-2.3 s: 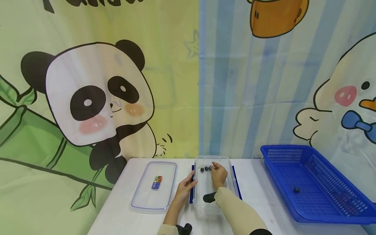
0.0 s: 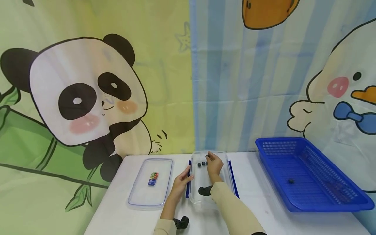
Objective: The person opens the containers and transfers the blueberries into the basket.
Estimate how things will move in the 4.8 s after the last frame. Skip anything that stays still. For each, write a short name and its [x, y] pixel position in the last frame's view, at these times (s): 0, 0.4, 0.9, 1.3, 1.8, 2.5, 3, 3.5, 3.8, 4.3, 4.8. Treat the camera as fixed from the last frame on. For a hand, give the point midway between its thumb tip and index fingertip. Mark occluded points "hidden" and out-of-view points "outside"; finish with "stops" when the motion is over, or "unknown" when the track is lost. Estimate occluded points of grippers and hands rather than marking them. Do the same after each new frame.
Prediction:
dark blueberry: [207, 156] [215, 145] [289, 143] [316, 163] [291, 172] stops
dark blueberry: [207, 163] [207, 163] [207, 163] [207, 163] [207, 163] [207, 163] [207, 163] [207, 163] [207, 163] [207, 163] [199, 156]
right hand: [206, 154] [215, 144] [290, 142] [318, 163] [317, 166] [223, 135] [210, 155] [206, 160] [206, 161] [206, 162] [199, 155]

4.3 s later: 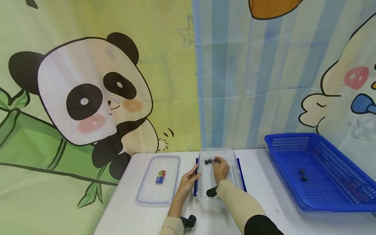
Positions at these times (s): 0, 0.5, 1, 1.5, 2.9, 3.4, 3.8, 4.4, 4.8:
dark blueberry: [214, 161] [206, 154] [252, 150] [309, 166] hidden hidden hidden hidden hidden
right hand: [213, 160] [205, 153] [252, 149] [309, 165] [214, 141] [210, 155] [210, 159] stops

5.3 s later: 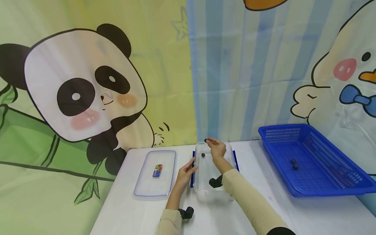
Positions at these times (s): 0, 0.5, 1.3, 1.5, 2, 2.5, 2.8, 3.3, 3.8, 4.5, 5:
dark blueberry: [206, 140] [244, 145] [295, 160] [295, 163] [295, 172] [295, 180] stops
dark blueberry: [203, 155] [203, 155] [203, 155] [203, 155] [203, 155] [203, 155] [203, 155] [203, 155] [203, 155] [206, 143] [255, 139]
right hand: [207, 140] [246, 144] [299, 159] [301, 160] [265, 139] [207, 138] [202, 146] [201, 153] [202, 155] [206, 142] [256, 139]

